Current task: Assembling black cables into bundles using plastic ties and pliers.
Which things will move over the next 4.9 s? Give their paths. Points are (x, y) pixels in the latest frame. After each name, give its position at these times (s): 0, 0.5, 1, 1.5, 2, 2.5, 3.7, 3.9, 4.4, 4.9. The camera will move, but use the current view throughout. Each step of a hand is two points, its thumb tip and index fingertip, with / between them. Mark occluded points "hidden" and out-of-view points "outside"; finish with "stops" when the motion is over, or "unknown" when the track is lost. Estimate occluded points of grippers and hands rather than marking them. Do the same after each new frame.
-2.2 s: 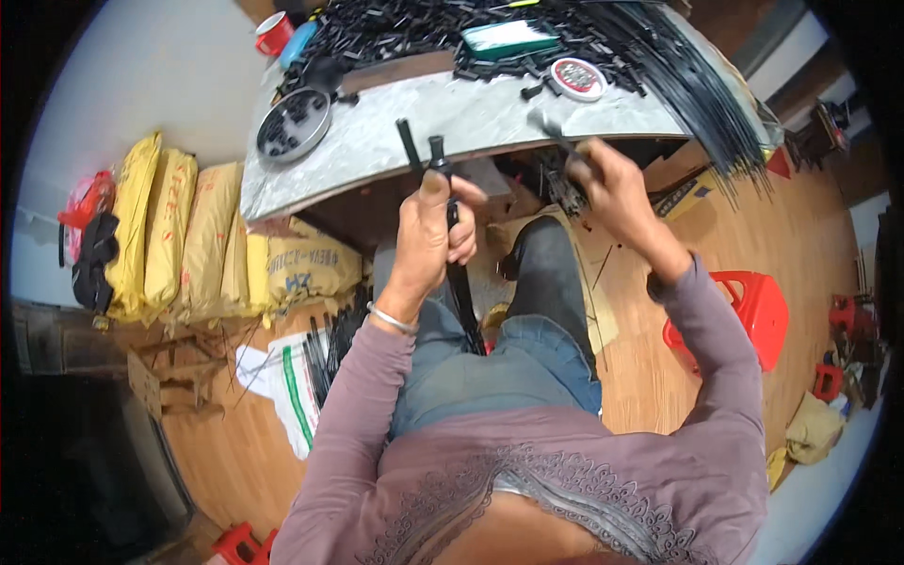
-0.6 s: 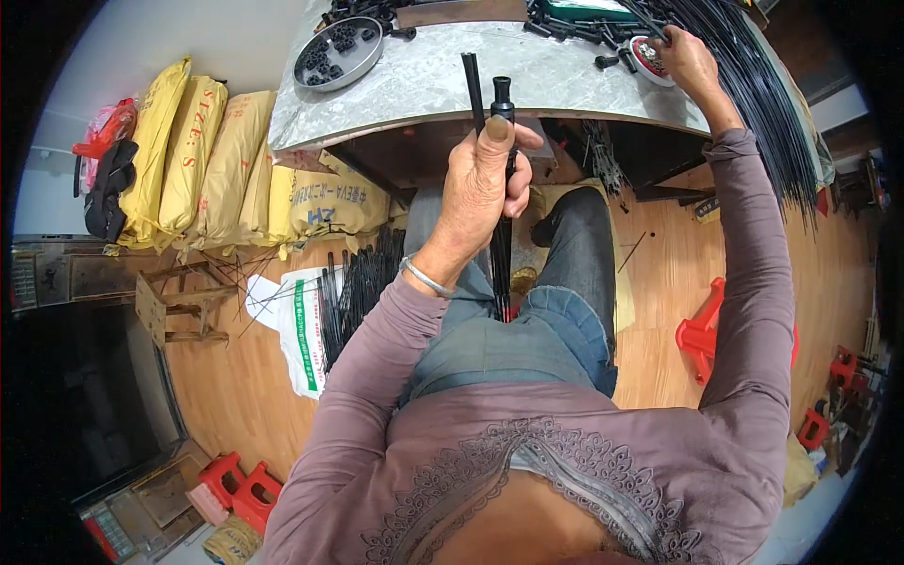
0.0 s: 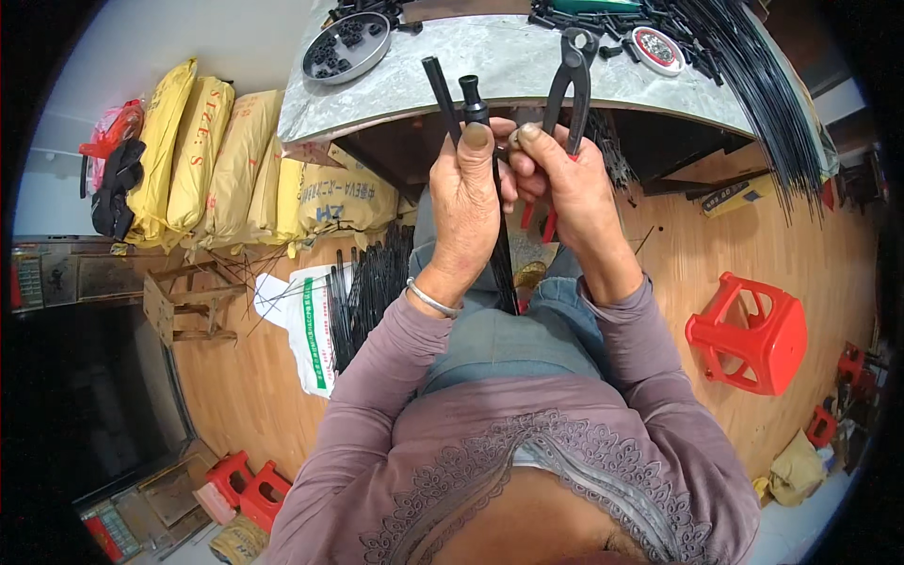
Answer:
red-handled end-cutting pliers: (564, 130) (555, 119) (550, 116) (541, 134) (548, 133) (552, 126) (572, 246) (595, 241) (578, 198) (587, 67)
bundle of black umbrella ribs: (494, 219) (494, 220) (492, 225) (490, 228) (492, 225) (495, 223) (486, 230) (488, 233) (490, 224) (470, 157)
left hand: (473, 124)/(511, 131) (480, 135)/(511, 147) (468, 130)/(511, 131) (465, 129)/(509, 133) (471, 127)/(514, 129) (476, 125)/(533, 140) (454, 119)/(514, 171) (457, 119)/(519, 173) (462, 110)/(515, 148) (431, 25)/(454, 74)
right hand: (526, 124)/(524, 156) (511, 117)/(506, 136) (523, 116)/(518, 125) (509, 143)/(499, 157) (514, 142)/(507, 161) (515, 142)/(506, 146) (550, 251)/(537, 262) (574, 248)/(567, 258) (550, 222)/(564, 208) (559, 76)/(587, 62)

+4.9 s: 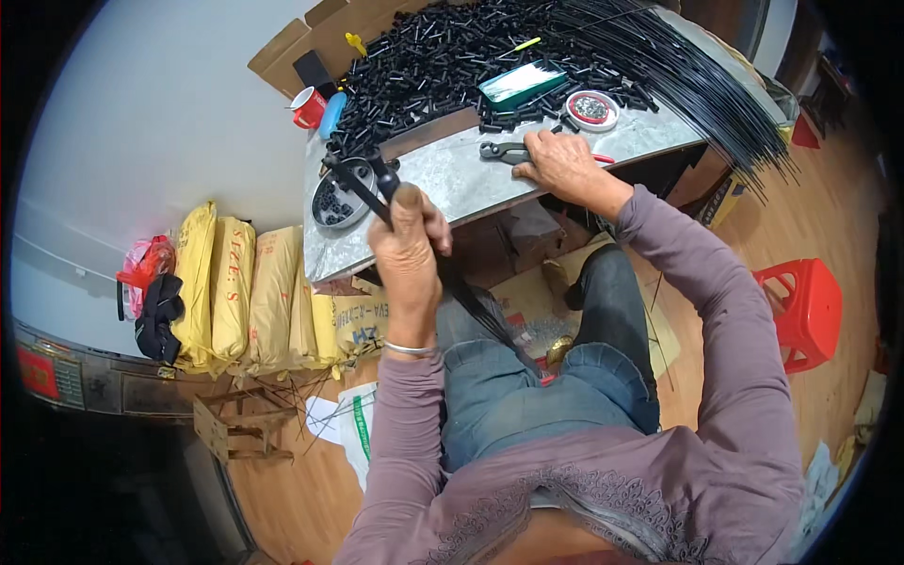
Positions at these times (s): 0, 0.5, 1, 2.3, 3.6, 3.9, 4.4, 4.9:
bundle of black umbrella ribs: (449, 275) (517, 254) (568, 262) (504, 313) (486, 286) (492, 290) (493, 297) (499, 292)
small black plastic notched cap: hidden hidden hidden hidden hidden (360, 175) (464, 238) (467, 231)
left hand: (393, 188)/(424, 214) (320, 249)/(355, 242) (587, 257)/(575, 226) (509, 271)/(498, 290) (356, 202)/(347, 200) (368, 179)/(369, 176) (446, 233)/(470, 224) (452, 229)/(469, 220)
right hand: (519, 171)/(538, 149) (609, 257)/(581, 233) (545, 280)/(560, 271) (516, 281)/(513, 280) (481, 254)/(490, 258) (481, 258)/(484, 259) stops

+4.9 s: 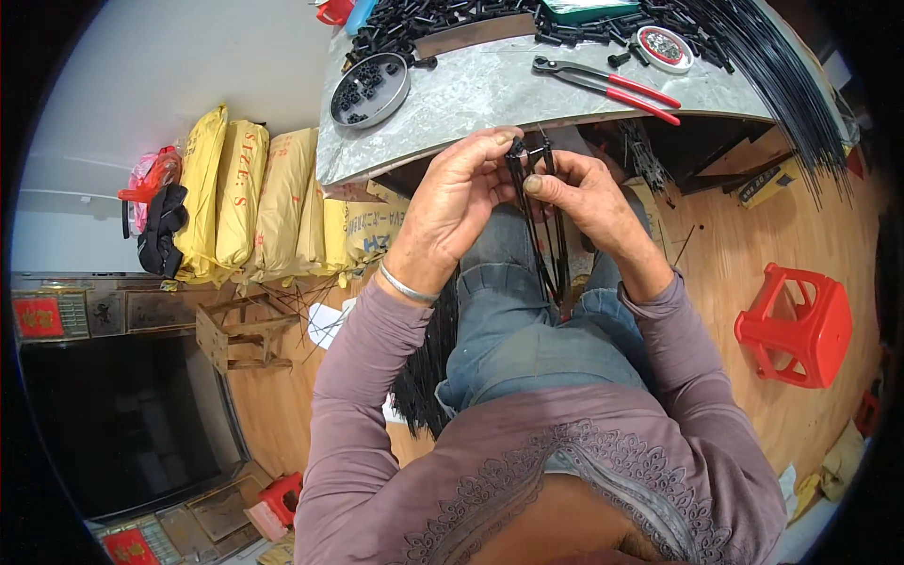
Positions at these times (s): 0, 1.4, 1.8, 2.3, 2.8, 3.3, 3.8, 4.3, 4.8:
bundle of black umbrella ribs: (541, 222) (552, 232) (554, 238) (557, 250) (545, 225) (530, 238) (517, 244) (525, 242) (531, 244)
small black plastic notched cap: (514, 145) (526, 153) (534, 167) (539, 190) (524, 140) (496, 150) (473, 160) (484, 168) (497, 175)
left hand: (498, 140)/(518, 133) (529, 166)/(530, 140) (538, 182)/(539, 149) (540, 211)/(548, 172) (512, 145)/(514, 132) (522, 154)/(498, 144) (503, 155)/(477, 155) (507, 169)/(492, 165) (525, 188)/(521, 173)
right hand: (527, 186)/(528, 188) (540, 186)/(542, 200) (539, 199)/(553, 212) (543, 235)/(556, 233) (518, 187)/(544, 201) (508, 186)/(517, 186) (509, 193)/(516, 188) (518, 192)/(525, 203) (527, 200)/(539, 212)

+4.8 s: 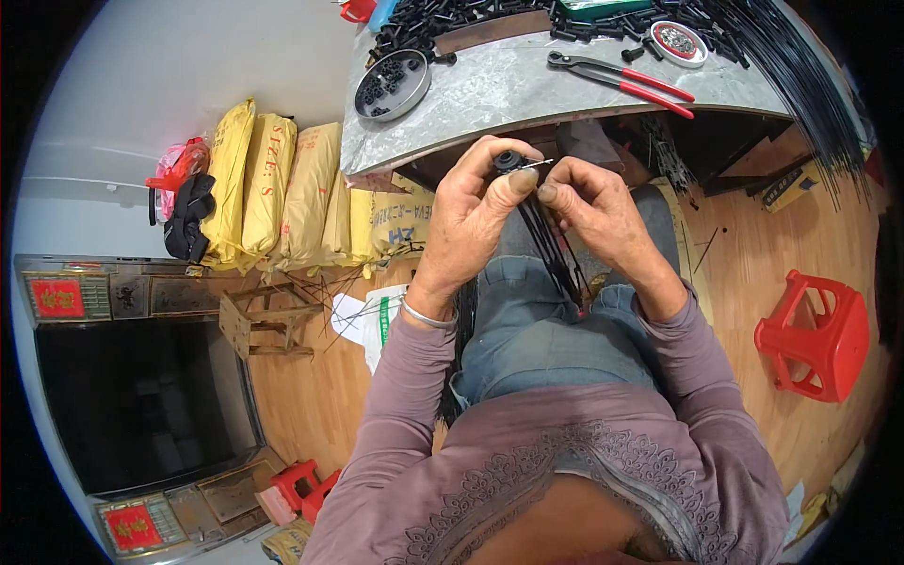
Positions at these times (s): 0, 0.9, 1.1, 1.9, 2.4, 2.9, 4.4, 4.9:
red-handled end-cutting pliers: (620, 78) (620, 78) (620, 78) (620, 78) (620, 78) (620, 78) (607, 168) (596, 193)
bundle of black umbrella ribs: (541, 230) (535, 235) (537, 235) (520, 229) (527, 248) (529, 251) (517, 253) (508, 246)
small black plastic notched cap: (507, 162) (505, 168) (508, 170) (457, 156) (481, 168) (484, 181) hidden (490, 164)
left hand: (533, 174)/(531, 161) (469, 164)/(541, 187) (461, 159)/(543, 187) (407, 140)/(483, 171) (434, 139)/(496, 187) (442, 150)/(494, 195) (462, 142)/(531, 164) (448, 142)/(529, 168)
right hand: (539, 188)/(551, 201) (528, 200)/(526, 193) (528, 201)/(525, 194) (535, 186)/(541, 184) (518, 159)/(529, 162) (515, 176)/(519, 184) (633, 187)/(619, 163) (611, 225)/(604, 201)

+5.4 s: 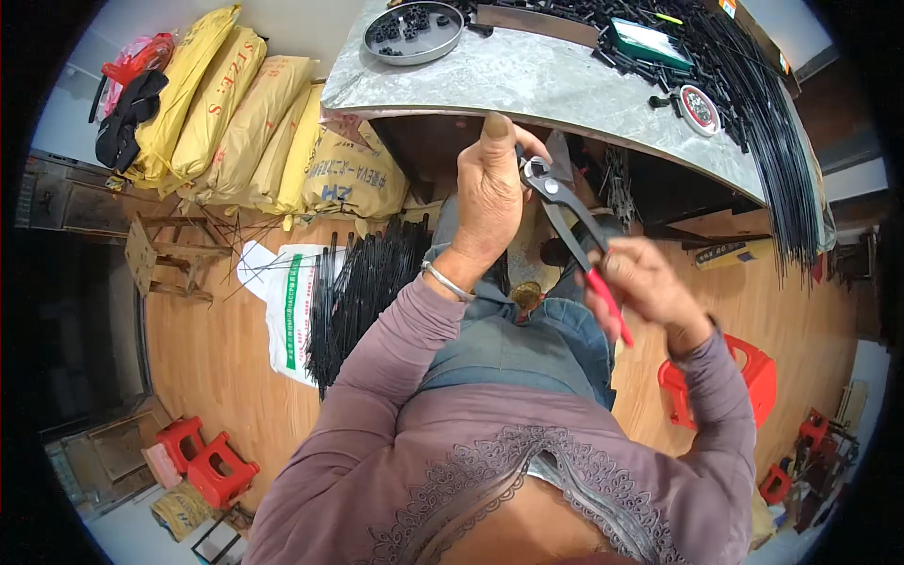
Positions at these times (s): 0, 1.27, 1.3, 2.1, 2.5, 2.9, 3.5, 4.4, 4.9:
red-handled end-cutting pliers: (583, 246) (579, 267) (578, 267) (699, 99) (696, 86) (711, 109) (585, 131) (562, 150) (539, 166)
bundle of black umbrella ribs: (499, 233) (513, 244) (512, 244) (548, 231) (543, 224) (536, 228) (516, 241) (493, 252) (492, 254)
left hand: (486, 111)/(539, 167) (501, 117)/(541, 187) (501, 116)/(541, 186) (481, 107)/(543, 168) (484, 111)/(541, 170) (482, 123)/(538, 168) (523, 186)/(548, 135) (458, 173)/(514, 142) (452, 155)/(523, 152)
right hand: (601, 261)/(581, 275) (564, 270)/(573, 316) (563, 268)/(576, 317) (695, 105)/(699, 104) (696, 99)/(702, 101) (702, 80)/(697, 91) (561, 121)/(548, 145) (563, 133)/(545, 158) (523, 164)/(518, 186)

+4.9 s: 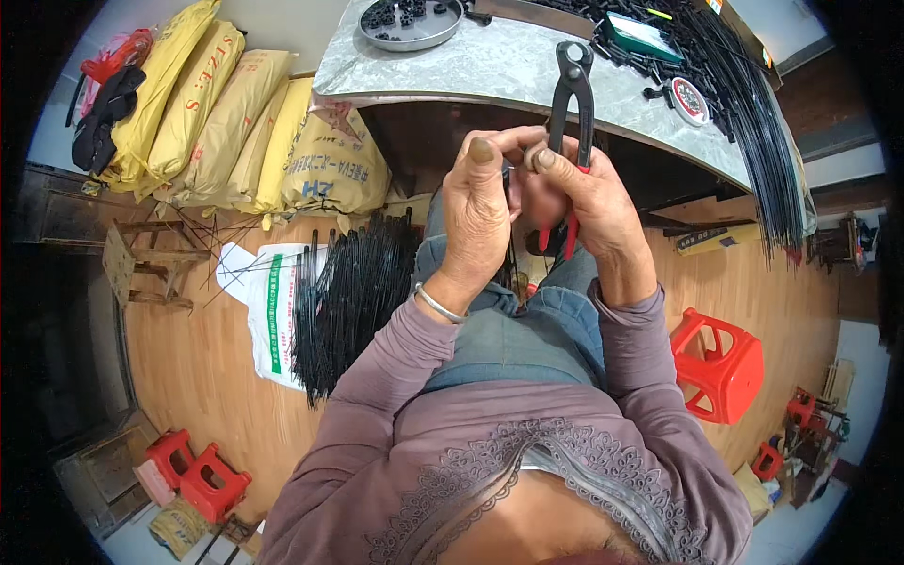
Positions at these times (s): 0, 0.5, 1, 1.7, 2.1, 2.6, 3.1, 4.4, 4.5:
red-handled end-cutting pliers: (568, 150) (569, 149) (569, 143) (550, 170) (548, 168) (545, 167) (544, 168) (581, 272) (586, 273)
left hand: (474, 137)/(536, 138) (482, 156)/(531, 151) (500, 174)/(520, 141) (469, 149)/(526, 142) (469, 149)/(525, 142) (467, 148)/(523, 143) (464, 147)/(525, 146) (465, 129)/(533, 194) (470, 130)/(536, 198)
right hand: (539, 149)/(532, 171) (545, 145)/(537, 167) (537, 137)/(533, 145) (517, 172)/(512, 184) (516, 174)/(511, 181) (515, 170)/(509, 182) (515, 172)/(510, 186) (567, 275)/(537, 265) (571, 276)/(540, 270)

